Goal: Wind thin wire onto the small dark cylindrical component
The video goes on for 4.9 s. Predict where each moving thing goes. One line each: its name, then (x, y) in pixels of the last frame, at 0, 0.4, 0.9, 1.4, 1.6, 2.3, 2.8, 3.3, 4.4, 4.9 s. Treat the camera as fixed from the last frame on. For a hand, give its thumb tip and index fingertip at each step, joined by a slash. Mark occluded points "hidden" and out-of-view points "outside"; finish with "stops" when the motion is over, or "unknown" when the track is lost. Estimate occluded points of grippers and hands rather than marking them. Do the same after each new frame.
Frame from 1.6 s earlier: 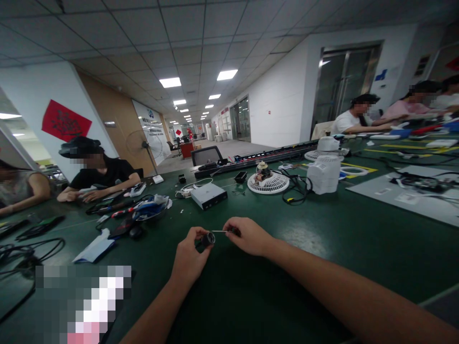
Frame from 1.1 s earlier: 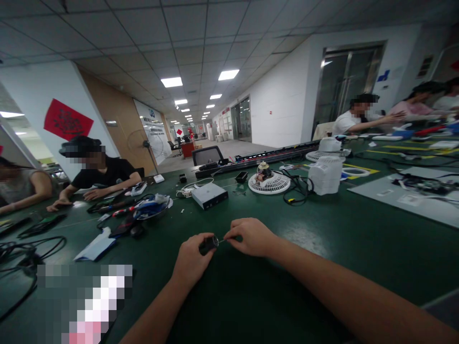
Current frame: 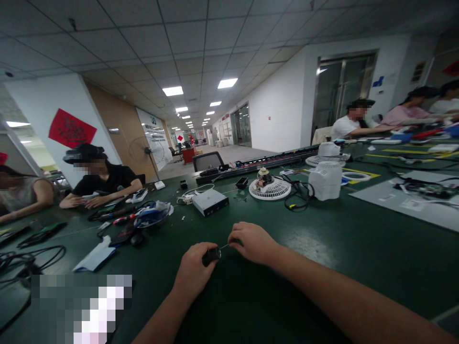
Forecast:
small dark cylindrical component: (211, 256) (211, 254) (212, 258) (212, 259) (213, 259) (215, 261) (212, 247) (208, 252) (212, 262) (214, 266)
small black-handled screwdriver: (232, 243) (233, 245) (232, 246) (227, 252) (227, 251) (227, 251) (238, 238) (232, 246) (233, 248) (232, 253)
small round metal cap: (219, 253) (218, 253) (220, 255) (221, 255) (221, 254) (224, 256) (232, 263) hidden (223, 260) (223, 264)
left hand: (213, 259)/(218, 249) (214, 260)/(219, 250) (216, 261)/(221, 251) (216, 261)/(221, 251) (216, 262)/(222, 252) (219, 264)/(225, 253) (212, 250)/(215, 236) (212, 256)/(213, 239) (221, 265)/(224, 257) (220, 267)/(226, 260)
right hand: (233, 244)/(230, 244) (233, 248)/(231, 248) (232, 251)/(230, 250) (232, 252)/(230, 254) (231, 252)/(227, 255) (228, 257)/(228, 258) (235, 240)/(239, 242) (225, 261)/(226, 254) (225, 260)/(223, 255) (227, 265)/(225, 256)

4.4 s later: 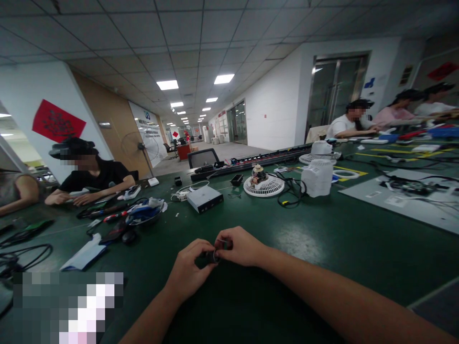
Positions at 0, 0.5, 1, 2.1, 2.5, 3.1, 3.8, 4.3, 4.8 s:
small dark cylindrical component: (205, 259) (207, 263) (206, 258) (217, 247) (216, 245) (213, 241) (208, 246) stops
small black-handled screwdriver: (227, 245) (225, 250) (224, 247) (216, 250) (230, 239) (228, 234) (227, 237) (227, 241) (233, 237)
small round metal cap: (216, 256) (216, 260) (216, 254) hidden hidden hidden (214, 244) (215, 247) (222, 251)
right hand: (218, 256)/(216, 251) (220, 261)/(218, 252) (219, 255)/(217, 248) (220, 252)/(223, 243) (218, 247)/(223, 242) (218, 242)/(218, 234) (226, 240)/(218, 237) (227, 245)/(220, 244) (231, 236)/(233, 240)

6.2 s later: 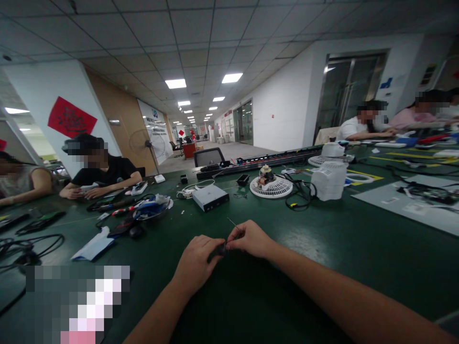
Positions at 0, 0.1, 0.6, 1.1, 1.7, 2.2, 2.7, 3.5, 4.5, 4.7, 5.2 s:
small dark cylindrical component: (217, 252) (217, 252) (217, 254) (223, 247) (213, 243) (210, 245) (209, 244) (213, 248) (216, 251) stops
small black-handled screwdriver: (238, 228) (237, 230) (233, 242) (236, 237) (232, 227) (230, 236) (236, 235) (234, 232) (233, 241) (233, 243) (235, 248)
small round metal cap: (225, 247) (225, 247) (226, 247) (228, 246) (218, 244) (217, 242) (235, 245) (222, 242) (225, 248) stops
left hand: (218, 256)/(225, 243) (220, 258)/(224, 243) (219, 259)/(226, 247) (221, 255)/(228, 241) (213, 248)/(215, 239) (211, 248)/(213, 239) (211, 248)/(212, 240) (218, 253)/(219, 243) (222, 256)/(223, 244) stops
right hand: (226, 248)/(227, 244) (226, 246)/(226, 241) (227, 250)/(225, 245) (228, 248)/(223, 239) (230, 235)/(224, 229) (232, 238)/(223, 234) (236, 235)/(233, 236) (227, 240)/(223, 239) (228, 248)/(226, 247) (229, 252)/(227, 250) (231, 253)/(223, 250)

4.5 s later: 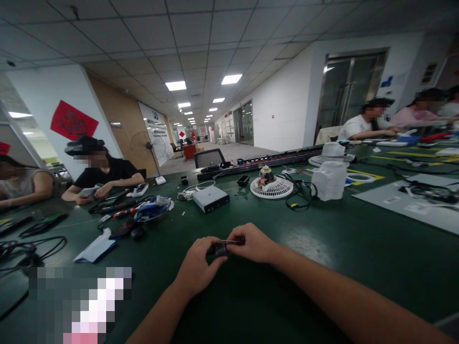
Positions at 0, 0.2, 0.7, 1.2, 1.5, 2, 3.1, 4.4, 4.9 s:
small black-handled screwdriver: (233, 242) (234, 243) (236, 248) (232, 248) (232, 239) (232, 241) (236, 243) (234, 232) (231, 243)

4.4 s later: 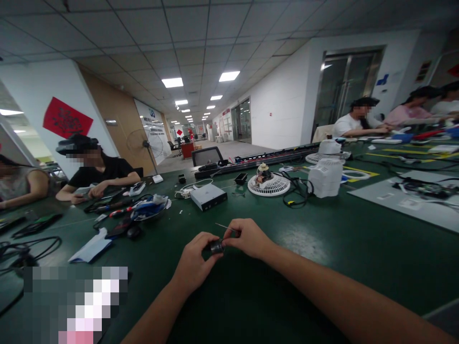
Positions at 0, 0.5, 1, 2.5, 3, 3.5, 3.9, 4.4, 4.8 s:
small dark cylindrical component: (213, 249) (216, 254) (211, 247) (209, 249) (211, 250) (205, 245) (205, 245) (211, 251) (213, 253)
small black-handled screwdriver: (231, 230) (228, 241) (228, 239) (233, 241) (233, 241) (234, 227) (236, 228) (235, 234) (234, 234)
small round metal cap: (222, 247) (223, 252) (219, 244) (216, 247) (221, 247) (224, 227) (223, 235) (222, 246) (223, 248)
left hand: (220, 255)/(221, 244) (220, 258)/(226, 247) (216, 253)/(220, 242) (212, 252)/(215, 243) (213, 252)/(218, 243) (207, 248)/(211, 237) (208, 248)/(211, 238) (213, 254)/(218, 244) (219, 257)/(222, 245)
right hand: (224, 244)/(224, 241) (224, 253)/(223, 243) (221, 245)/(223, 243) (228, 245)/(227, 246) (230, 246)/(230, 247) (234, 228)/(228, 218) (237, 232)/(230, 232) (227, 247)/(225, 244) (225, 245)/(223, 244)

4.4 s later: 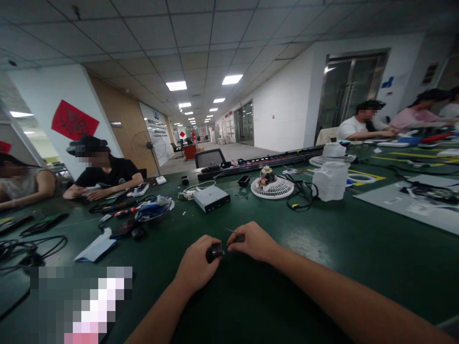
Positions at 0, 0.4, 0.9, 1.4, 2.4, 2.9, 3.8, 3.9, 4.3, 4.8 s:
small dark cylindrical component: (214, 252) (217, 255) (218, 254) (219, 255) (208, 245) (213, 251) (211, 247) (212, 245) (219, 251) (220, 252)
small black-handled screwdriver: (238, 236) (237, 236) (236, 239) (235, 245) (232, 232) (232, 243) (234, 237) (231, 245) (234, 238) (235, 242)
small round metal cap: (225, 247) (226, 250) (225, 252) (226, 251) (215, 243) (220, 249) (224, 247) (224, 247) (226, 246) (226, 250)
left hand: (217, 256)/(221, 246) (222, 259)/(225, 247) (223, 262)/(227, 250) (224, 260)/(226, 247) (213, 248)/(213, 239) (216, 254)/(219, 245) (215, 249)/(216, 240) (214, 247)/(216, 239) (223, 254)/(228, 243) (225, 258)/(229, 246)
right hand: (230, 249)/(228, 246) (228, 247)/(227, 246) (227, 252)/(232, 251) (226, 248)/(232, 252) (236, 237)/(229, 234) (235, 244)/(228, 243) (230, 243)/(229, 241) (230, 247)/(227, 246) (227, 244)/(226, 242) (227, 251)/(228, 244)

